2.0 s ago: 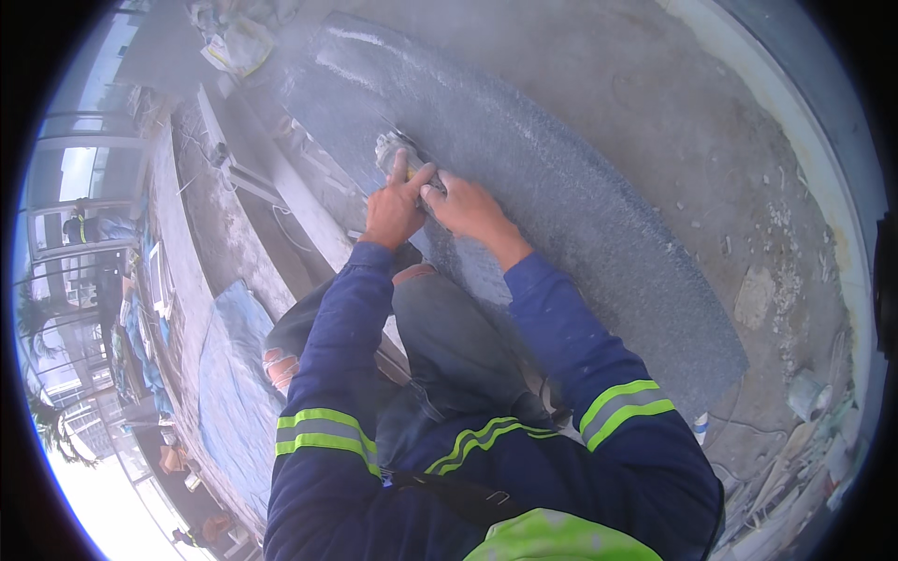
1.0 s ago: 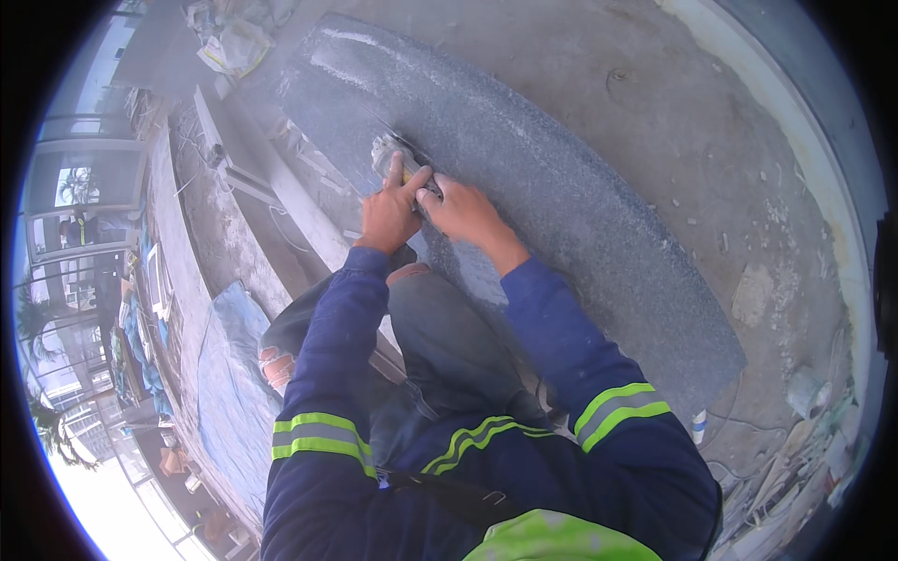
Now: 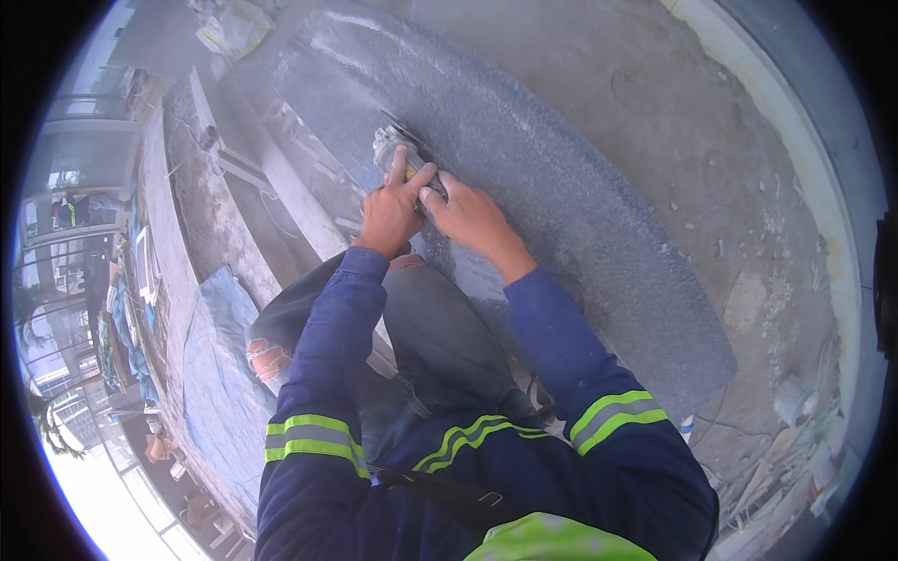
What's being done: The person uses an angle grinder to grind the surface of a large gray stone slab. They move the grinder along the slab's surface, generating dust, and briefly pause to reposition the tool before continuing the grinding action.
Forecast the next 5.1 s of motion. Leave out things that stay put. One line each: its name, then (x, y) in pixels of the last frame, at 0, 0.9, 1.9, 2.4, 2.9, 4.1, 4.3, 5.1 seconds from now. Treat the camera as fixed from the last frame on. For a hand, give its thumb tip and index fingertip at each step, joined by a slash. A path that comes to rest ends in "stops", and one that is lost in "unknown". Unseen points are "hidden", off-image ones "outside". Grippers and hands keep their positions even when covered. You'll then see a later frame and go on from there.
angle grinder: (407, 161) (417, 173) (423, 180) (417, 170) stops
left hand: (413, 204)/(434, 167) (424, 219)/(446, 182) (435, 226)/(452, 191) (425, 217)/(444, 180) (426, 219)/(447, 182) (444, 215)/(446, 177) stops
right hand: (430, 193)/(448, 177) (443, 211)/(460, 193) (452, 222)/(467, 202) (444, 209)/(462, 189) stops

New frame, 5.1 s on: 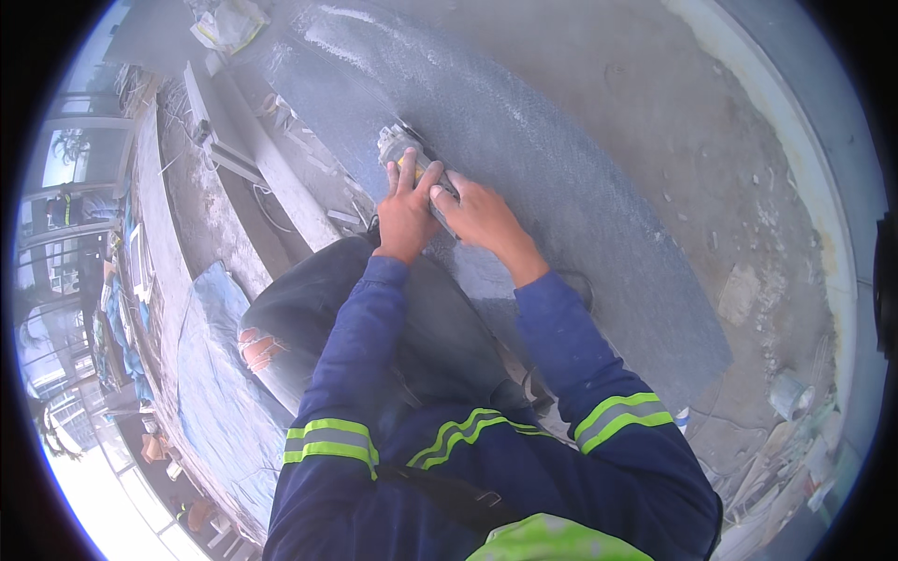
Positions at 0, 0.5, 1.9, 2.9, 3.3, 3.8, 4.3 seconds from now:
angle grinder: (413, 161) (415, 163) (423, 171) (422, 172) (426, 180) stops
black power cord: (584, 282) (587, 288) (591, 297) (589, 295) (598, 305) (608, 314) (603, 306)
left hand: (436, 202)/(440, 163) (440, 206)/(440, 165) (443, 212)/(440, 172) (441, 209)/(439, 171) (446, 220)/(444, 182) (454, 237)/(458, 194) (451, 231)/(453, 189)
right hand: (438, 192)/(453, 180) (440, 198)/(457, 183) (440, 204)/(453, 193) (438, 203)/(452, 187) (449, 219)/(459, 218) (461, 233)/(470, 223) (455, 228)/(466, 218)

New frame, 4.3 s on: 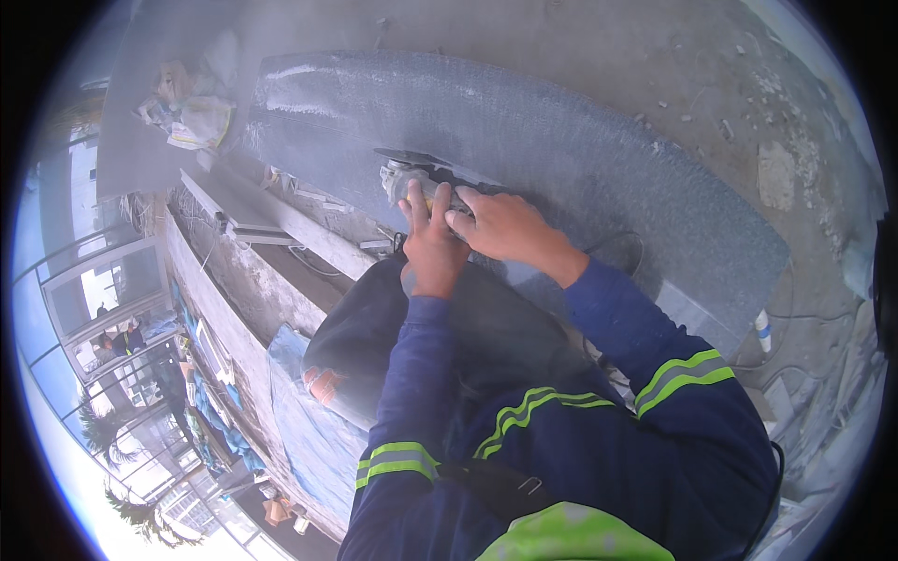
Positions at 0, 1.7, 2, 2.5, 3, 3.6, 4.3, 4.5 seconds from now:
angle grinder: (424, 191) (424, 193) (437, 199) (441, 191) (434, 185) (432, 188) (438, 192) (452, 204)
black power cord: (633, 240) (633, 243) (649, 251) (643, 242) (636, 234) (638, 235) (644, 238) (658, 253)
left hand: (464, 222)/(446, 185) (465, 222)/(447, 186) (475, 233)/(465, 193) (482, 217)/(469, 178) (472, 213)/(459, 176) (470, 218)/(458, 179) (474, 226)/(465, 187) (487, 239)/(481, 198)
right hand: (458, 219)/(469, 206) (457, 219)/(468, 198) (474, 227)/(484, 202) (470, 206)/(473, 182) (470, 205)/(477, 180) (466, 211)/(480, 187) (472, 217)/(485, 189) (492, 233)/(502, 205)

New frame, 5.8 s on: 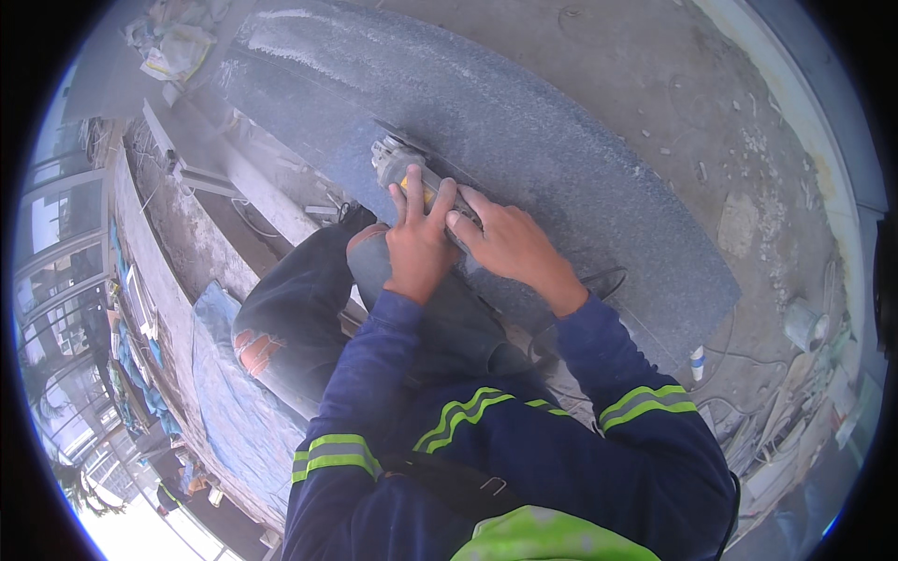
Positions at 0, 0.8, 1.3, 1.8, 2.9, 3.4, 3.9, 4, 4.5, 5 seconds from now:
angle grinder: (418, 180) (412, 173) (418, 178) (430, 188) (439, 198) (423, 179) (443, 197) (447, 201) (429, 184) (447, 204)
black power cord: (619, 273) (613, 263) (619, 271) (624, 283) (628, 291) (620, 269) (633, 291) (634, 293) (625, 278) (634, 295)
left hand: (447, 226)/(450, 182) (440, 209)/(445, 170) (448, 218)/(451, 178) (453, 231)/(464, 189) (461, 237)/(474, 198) (448, 217)/(455, 179) (468, 237)/(478, 200) (471, 240)/(484, 204) (455, 223)/(465, 186) (474, 246)/(484, 208)
right hand: (459, 219)/(471, 194) (448, 205)/(463, 181) (456, 217)/(468, 193) (470, 228)/(480, 202) (481, 239)/(490, 208) (459, 213)/(471, 187) (485, 240)/(493, 207) (489, 246)/(495, 210) (466, 224)/(474, 195) (490, 246)/(497, 212)

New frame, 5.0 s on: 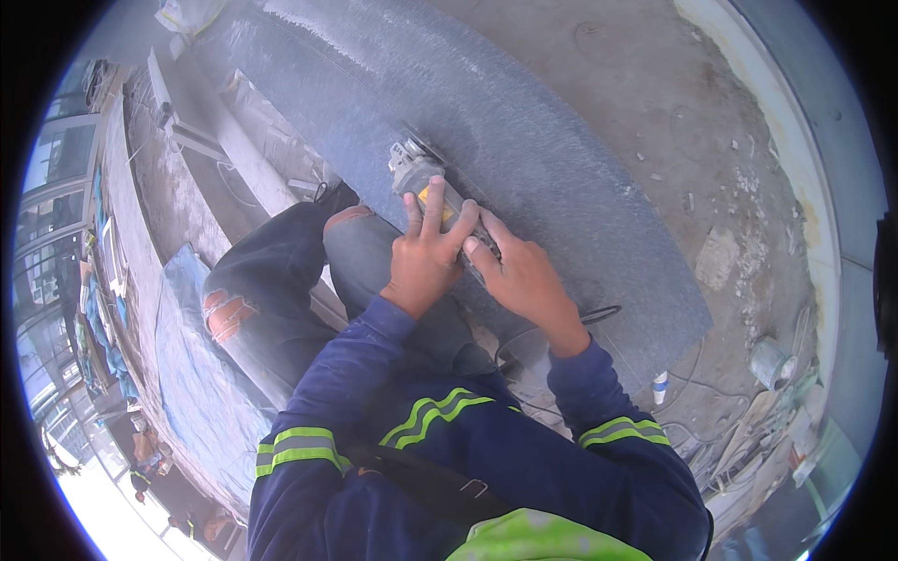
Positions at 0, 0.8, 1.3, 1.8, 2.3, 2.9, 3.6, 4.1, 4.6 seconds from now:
angle grinder: (435, 195) (453, 157) (310, 42) (243, 109) (85, 250) (39, 250) hidden hidden hidden
black power cord: (609, 311) hidden hidden hidden hidden outside outside hidden outside
left hand: (455, 242)/(471, 204) (482, 187)/(484, 167) (332, 49)/(328, 36) (271, 120)/(258, 113) (103, 318)/(64, 277) unknown
right hand: (472, 244)/(483, 211) (487, 184)/(498, 170) (342, 39)/(357, 32) (275, 107)/(315, 93) (271, 493)/(288, 350) outside outside unknown

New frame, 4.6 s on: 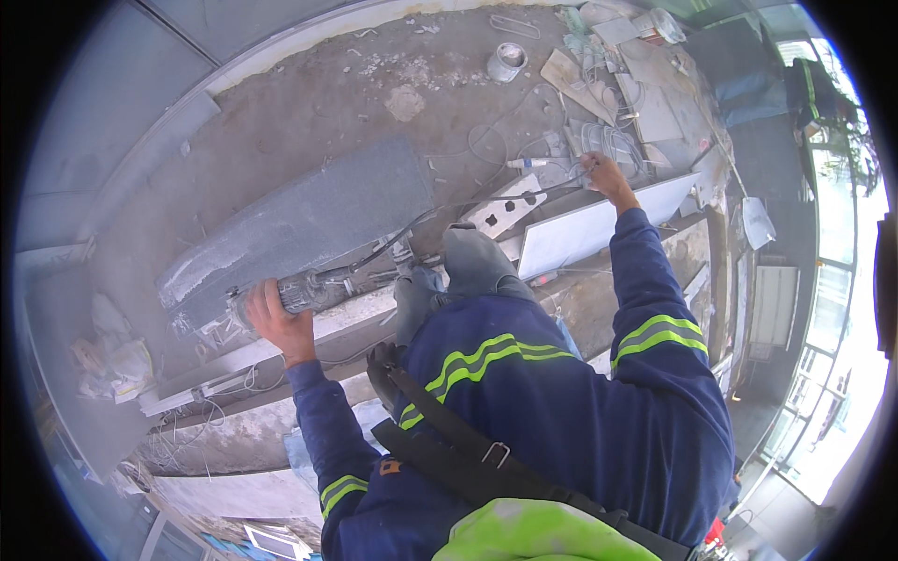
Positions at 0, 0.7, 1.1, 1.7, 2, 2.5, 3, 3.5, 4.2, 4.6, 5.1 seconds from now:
angle grinder: (285, 299) (345, 309) (377, 284) (361, 297) (315, 295) (345, 249) (351, 234) (300, 250) (294, 252) stops
black power cord: (491, 201) (486, 214) (444, 265) (454, 265) (490, 184) (412, 201) hidden hidden hidden hidden hidden
left hand: (294, 294)/(274, 278) (357, 296)/(337, 286) (398, 282)/(386, 261) (381, 292)/(365, 275) (334, 283)/(315, 273) (362, 246)/(349, 229) (369, 229)/(363, 218) (315, 251)/(294, 244) (310, 249)/(287, 248) stops
right hand: (581, 156)/(582, 160) (540, 202)/(542, 199) (456, 257)/(437, 222) (482, 258)/(482, 247) (604, 123)/(603, 120) (424, 175)/(421, 166) (383, 235)/(373, 223) (327, 249)/(316, 240) (320, 252)/(306, 240) (318, 250)/(306, 238) (302, 246)/(296, 241)

